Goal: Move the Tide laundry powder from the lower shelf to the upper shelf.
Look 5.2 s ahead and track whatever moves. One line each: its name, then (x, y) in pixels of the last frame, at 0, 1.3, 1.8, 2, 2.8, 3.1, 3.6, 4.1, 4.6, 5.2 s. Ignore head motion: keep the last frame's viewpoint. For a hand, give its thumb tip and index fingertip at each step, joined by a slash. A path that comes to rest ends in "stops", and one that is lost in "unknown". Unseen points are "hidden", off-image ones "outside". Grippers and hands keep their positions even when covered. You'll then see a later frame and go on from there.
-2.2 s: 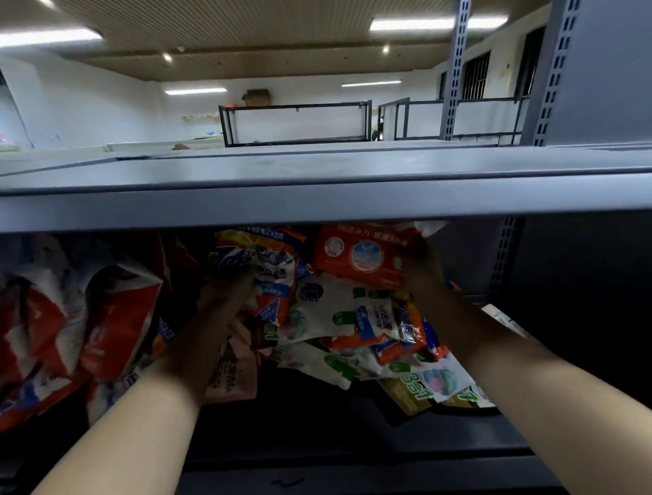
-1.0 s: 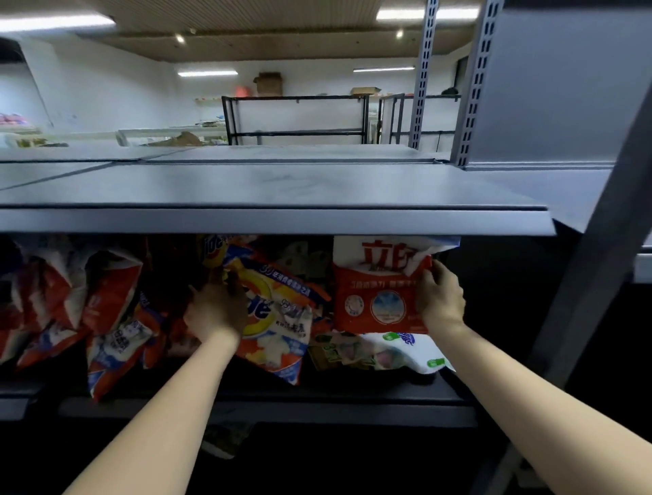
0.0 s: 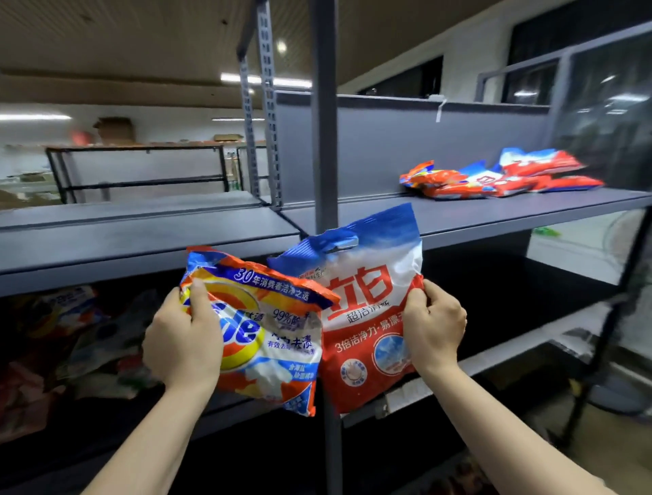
orange Tide powder bag: (260, 329) (461, 174) (450, 195) stops
red, white and blue Liby powder bag: (362, 306) (611, 166) (582, 155) (563, 136) (518, 160) stops
left hand: (192, 277)/(203, 303) (444, 147)/(433, 160) (476, 181)/(434, 174) (498, 187)/(443, 183) (489, 188)/(471, 187) (492, 187)/(474, 186) (483, 222)/(462, 222) (364, 323)/(342, 322) (145, 435)/(118, 445) outside
right hand: (420, 285)/(408, 308) outside (627, 151)/(616, 155) (599, 143)/(588, 143) (539, 178)/(534, 170) (541, 185)/(532, 177) (520, 216)/(505, 203) (427, 316)/(409, 304) (260, 389)/(242, 375) (50, 410)/(46, 395)

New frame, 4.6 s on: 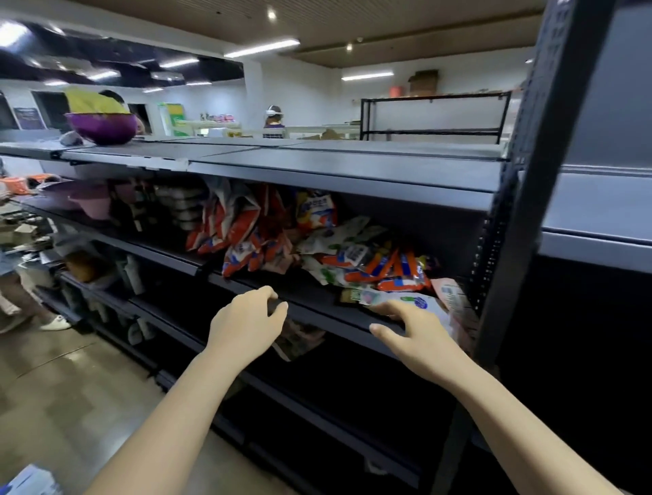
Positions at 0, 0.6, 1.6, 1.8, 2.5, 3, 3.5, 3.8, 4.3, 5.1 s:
red, white and blue Liby powder bag: (222, 212) (222, 212) (223, 201) (221, 200) (215, 200) (207, 205) (243, 225) (275, 233) (407, 231) hidden
red, white and blue Liby powder bag: (244, 219) (244, 219) (250, 217) (238, 214) (278, 213) (293, 229) (344, 268) (395, 292) outside hidden
left hand: (287, 295)/(279, 292) (216, 249)/(213, 252) (236, 213)/(218, 204) (232, 208)/(217, 203) (214, 198)/(217, 198) (216, 216)/(220, 216) (246, 235)/(253, 247) (277, 252)/(281, 265) (403, 252)/(435, 252) unknown
right hand: (371, 322)/(367, 303) (275, 259)/(279, 251) (241, 210)/(269, 218) (248, 207)/(243, 215) (297, 196)/(305, 202) (320, 217)/(313, 224) (375, 253)/(361, 265) (423, 284)/(413, 299) unknown

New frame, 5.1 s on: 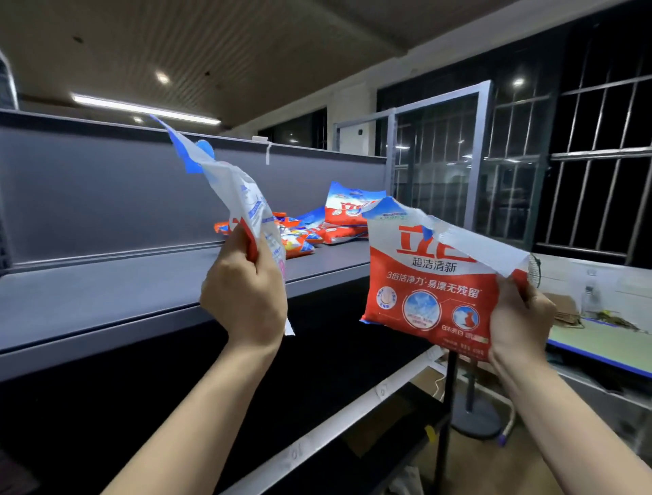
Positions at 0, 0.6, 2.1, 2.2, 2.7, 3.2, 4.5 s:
red, white and blue Liby powder bag: (242, 209) (335, 184) (375, 199) (378, 200) (378, 202) (378, 202) hidden
red, white and blue Liby powder bag: (436, 278) (450, 217) (396, 227) (396, 226) (396, 221) (396, 221) hidden
left hand: (252, 226)/(252, 221) (338, 192)/(334, 190) (382, 210)/(373, 204) (378, 208)/(369, 200) (367, 217)/(357, 217) (350, 250)/(335, 245) unknown
right hand: (500, 269)/(485, 281) (487, 203)/(477, 218) (403, 227)/(406, 225) (403, 226)/(406, 224) (406, 230)/(404, 226) (385, 255)/(378, 249) outside

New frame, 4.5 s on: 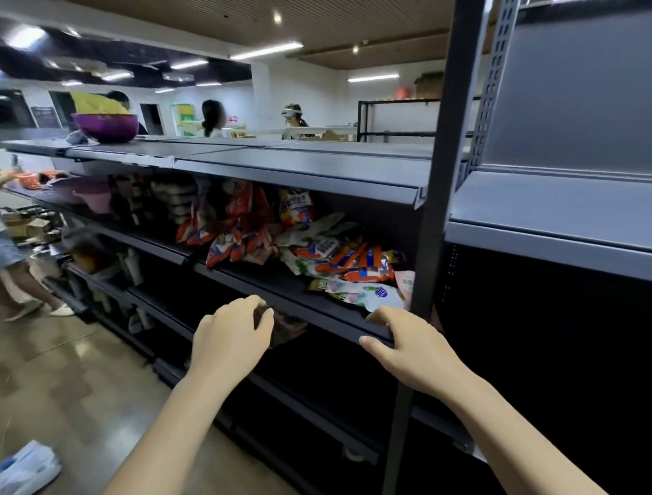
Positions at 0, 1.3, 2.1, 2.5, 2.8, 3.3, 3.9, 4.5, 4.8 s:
red, white and blue Liby powder bag: (201, 214) (201, 214) (200, 210) (204, 210) (198, 204) (161, 202) (135, 207) (157, 208) (176, 213)
orange Tide powder bag: (224, 247) (224, 247) (228, 240) (227, 239) (213, 229) (199, 227) (179, 225) (166, 236) (158, 244)
left hand: (271, 299)/(265, 290) (158, 231)/(162, 234) (197, 220)/(190, 211) (194, 215)/(196, 214) (185, 211)/(193, 216) (143, 206)/(153, 208) (107, 197)/(121, 206) (119, 193)/(145, 206) (135, 193)/(170, 209)
right hand: (359, 331)/(364, 314) (209, 250)/(225, 249) (225, 234)/(243, 244) (230, 236)/(238, 240) (220, 220)/(228, 221) (207, 221)/(206, 228) (187, 219)/(189, 226) (166, 230)/(178, 238) (143, 239)/(171, 255)

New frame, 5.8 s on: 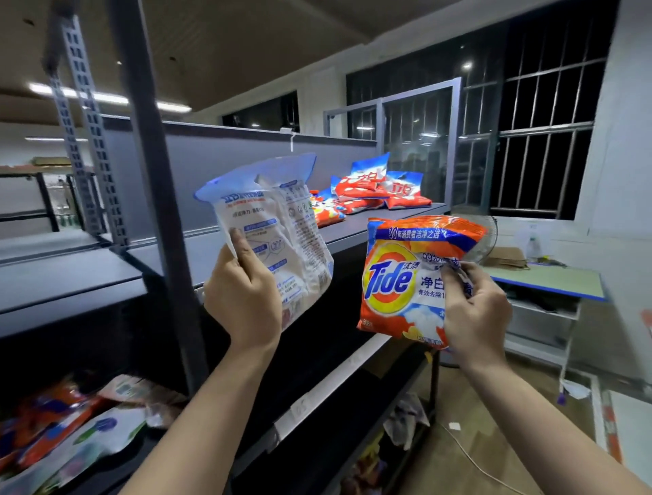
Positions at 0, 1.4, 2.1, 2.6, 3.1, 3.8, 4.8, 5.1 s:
red, white and blue Liby powder bag: (270, 237) hidden (364, 178) (374, 179) (381, 179) hidden hidden hidden
orange Tide powder bag: (416, 279) (308, 198) stops
right hand: (445, 263)/(440, 268) (325, 206)/(314, 198) (374, 206)/(366, 201) (375, 209)/(367, 203) (373, 210)/(364, 202) (323, 290)/(303, 279) (14, 489)/outside outside

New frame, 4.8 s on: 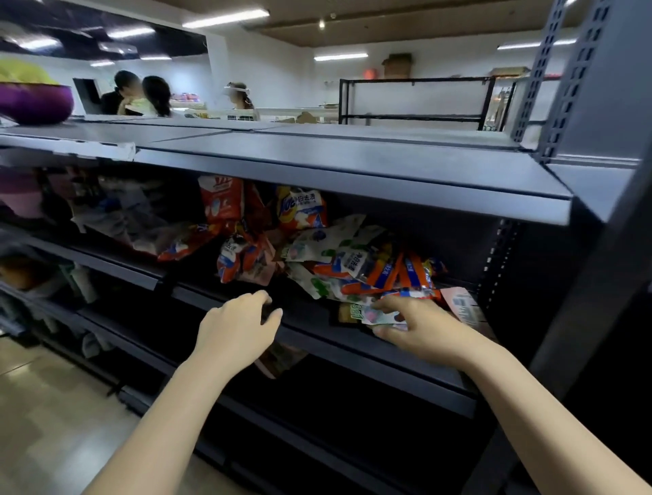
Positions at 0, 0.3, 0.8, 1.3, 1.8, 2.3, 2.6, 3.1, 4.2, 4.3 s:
red, white and blue Liby powder bag: (222, 199) (222, 199) (222, 199) (222, 199) (220, 194) (214, 189) (223, 198) (227, 202) (301, 255) (309, 263)
orange Tide powder bag: (302, 208) (302, 208) (302, 208) (295, 201) (300, 207) (322, 199) (312, 227) (323, 225) (438, 290) (455, 303)
left hand: (284, 300)/(273, 290) (231, 273)/(222, 267) (207, 222)/(205, 221) (213, 206)/(215, 212) (211, 196)/(214, 200) (181, 177)/(194, 180) (188, 187)/(201, 188) (193, 186)/(202, 186) (252, 222)/(265, 242) (259, 230)/(273, 249)
right hand: (373, 323)/(366, 302) (323, 293)/(324, 277) (288, 240)/(301, 225) (286, 212)/(319, 202) (297, 206)/(322, 200) (319, 199)/(327, 199) (311, 235)/(314, 231) (318, 225)/(322, 224) (474, 285)/(458, 296) (494, 302)/(477, 310)

